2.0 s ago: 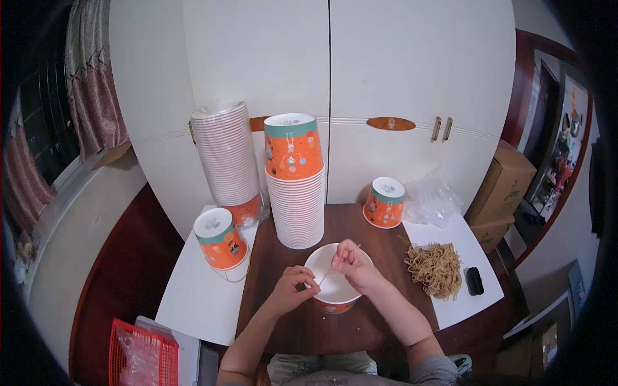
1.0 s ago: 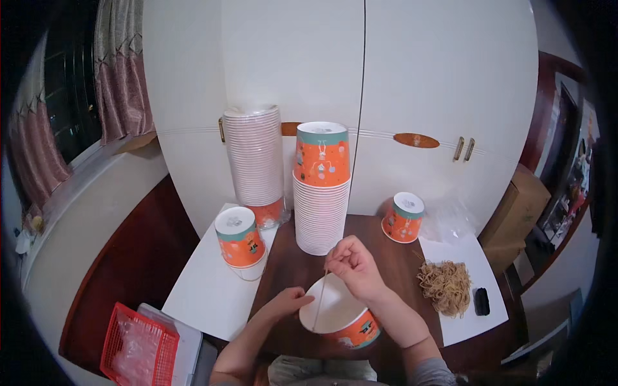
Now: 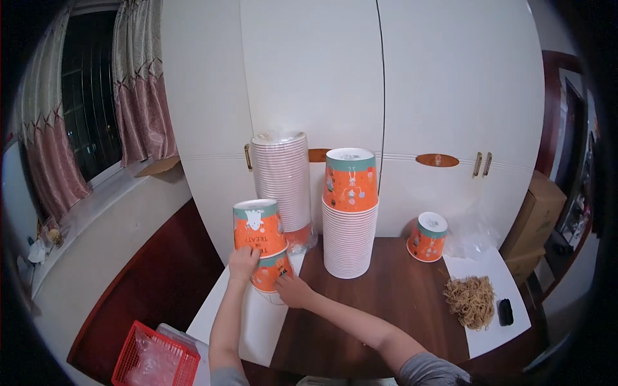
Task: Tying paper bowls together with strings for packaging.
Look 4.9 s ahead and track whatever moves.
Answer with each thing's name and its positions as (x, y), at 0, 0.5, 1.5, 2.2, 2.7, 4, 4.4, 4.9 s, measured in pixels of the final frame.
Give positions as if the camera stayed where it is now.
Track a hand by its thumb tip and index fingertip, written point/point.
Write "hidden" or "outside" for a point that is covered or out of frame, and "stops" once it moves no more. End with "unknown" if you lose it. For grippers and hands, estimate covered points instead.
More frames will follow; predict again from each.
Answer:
orange paper bowl with string handle: (259, 229) (261, 258) (271, 273) stops
orange paper bowl with teal band: (351, 180) (351, 180) (351, 180) (351, 180) (351, 180) (352, 180) (353, 150) (337, 202)
left hand: (254, 257)/(253, 256) (260, 296)/(259, 293) (267, 316)/(269, 309) (273, 328)/(268, 317) (266, 257)/(257, 244) (351, 166)/(346, 161) (344, 130)/(338, 128) (280, 200)/(281, 202)
right hand: (282, 294)/(277, 287) (284, 321)/(281, 314) (282, 316)/(282, 300) (290, 321)/(294, 308) (320, 329)/(322, 318) (319, 325)/(321, 317) (318, 325)/(319, 319) (356, 287)/(350, 283)

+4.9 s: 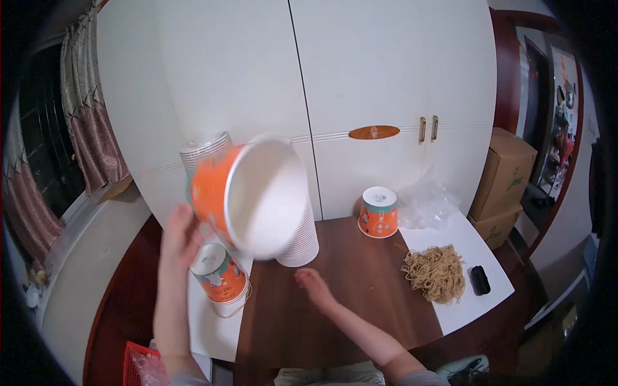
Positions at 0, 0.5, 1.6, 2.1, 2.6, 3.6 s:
orange paper bowl with teal band: (247, 198) (315, 289) (329, 275) (330, 273) (329, 272) (309, 272)
piece of tan twine: hidden hidden (407, 255) (415, 234) (384, 245) (338, 306)
left hand: (189, 206)/(193, 207) (283, 293)/(291, 287) (302, 294)/(293, 278) (305, 295)/(297, 281) (306, 296)/(297, 281) (309, 301)/(306, 293)
right hand: (301, 276)/(296, 272) (343, 288)/(341, 266) (409, 253)/(409, 251) (412, 205)/(411, 204) (367, 214)/(370, 217) (318, 289)/(312, 284)

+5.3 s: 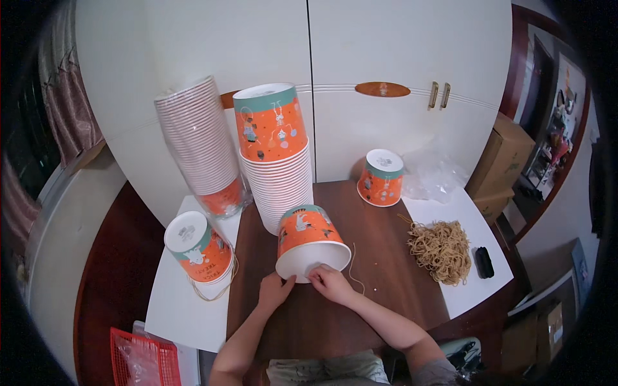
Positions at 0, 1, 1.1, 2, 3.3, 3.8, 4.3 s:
orange paper bowl with teal band: (311, 243) (328, 247) (328, 247) (328, 247) (329, 246) (331, 243) (345, 248)
piece of tan twine: (353, 274) (360, 287) (360, 287) (360, 286) (359, 286) (360, 285) (308, 262)
left hand: (294, 276)/(286, 274) (297, 279)/(291, 271) (296, 281)/(294, 272) (302, 287)/(300, 280) (303, 285)/(303, 281) (301, 284)/(301, 278) (286, 264)/(287, 264)
right hand: (310, 279)/(313, 277) (307, 281)/(307, 276) (307, 280)/(308, 275) (310, 283)/(312, 279) (311, 281)/(313, 278) (317, 285)/(313, 271) (331, 269)/(335, 263)

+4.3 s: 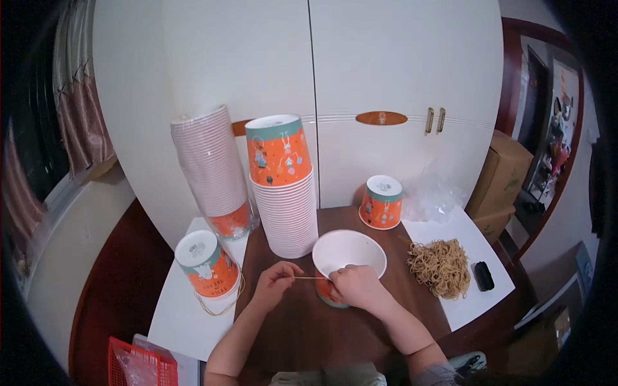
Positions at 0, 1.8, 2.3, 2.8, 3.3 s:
orange paper bowl with teal band: (348, 265) (361, 269) stops
piece of tan twine: (313, 278) (338, 274) (327, 281) (331, 281) (333, 274)
left hand: (292, 280)/(293, 279) (329, 263)/(331, 263) (329, 271)/(326, 267) (329, 267)/(324, 263) (329, 278)/(323, 276)
right hand: (334, 285)/(338, 280) (342, 266)/(344, 263) (335, 287)/(336, 284) (332, 274)/(332, 259) (337, 269)/(341, 258)

